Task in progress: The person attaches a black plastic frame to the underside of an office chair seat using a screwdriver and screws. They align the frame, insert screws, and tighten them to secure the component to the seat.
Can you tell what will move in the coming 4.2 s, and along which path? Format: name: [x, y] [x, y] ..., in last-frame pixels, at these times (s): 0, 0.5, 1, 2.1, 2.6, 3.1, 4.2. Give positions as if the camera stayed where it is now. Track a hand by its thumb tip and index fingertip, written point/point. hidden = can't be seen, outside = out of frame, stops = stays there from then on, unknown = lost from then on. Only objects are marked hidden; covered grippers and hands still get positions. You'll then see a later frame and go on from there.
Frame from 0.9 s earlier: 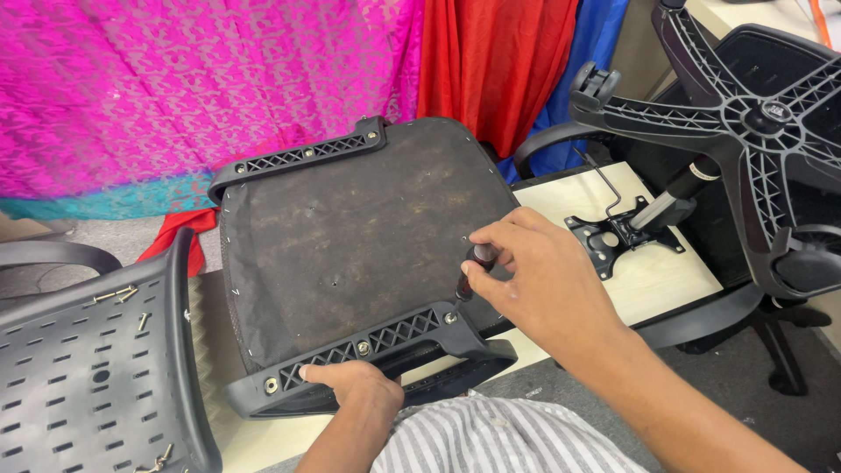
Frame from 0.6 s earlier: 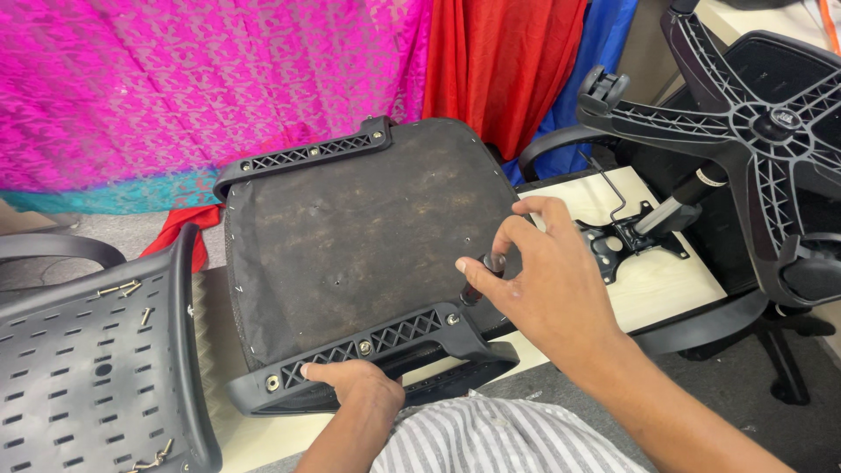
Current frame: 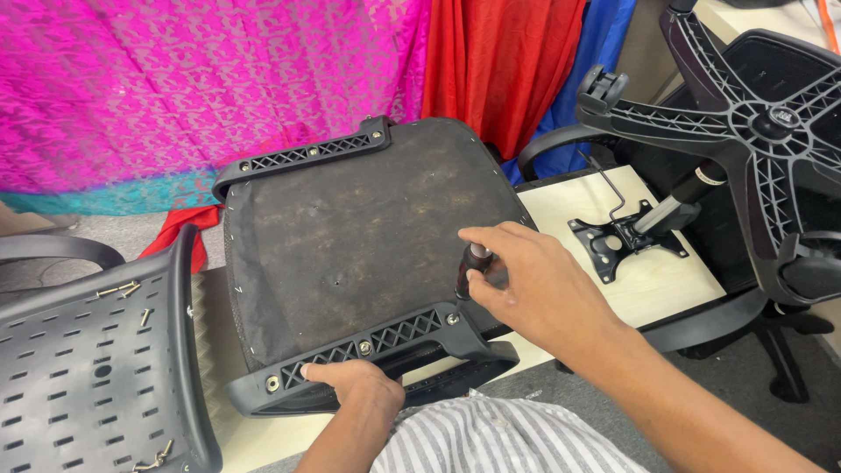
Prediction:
right hand: [474, 281]/[463, 235] [470, 269]/[469, 231] [459, 258]/[474, 236] [454, 258]/[462, 233] [459, 266]/[461, 240] [448, 267]/[483, 254] [470, 293]/[462, 250]

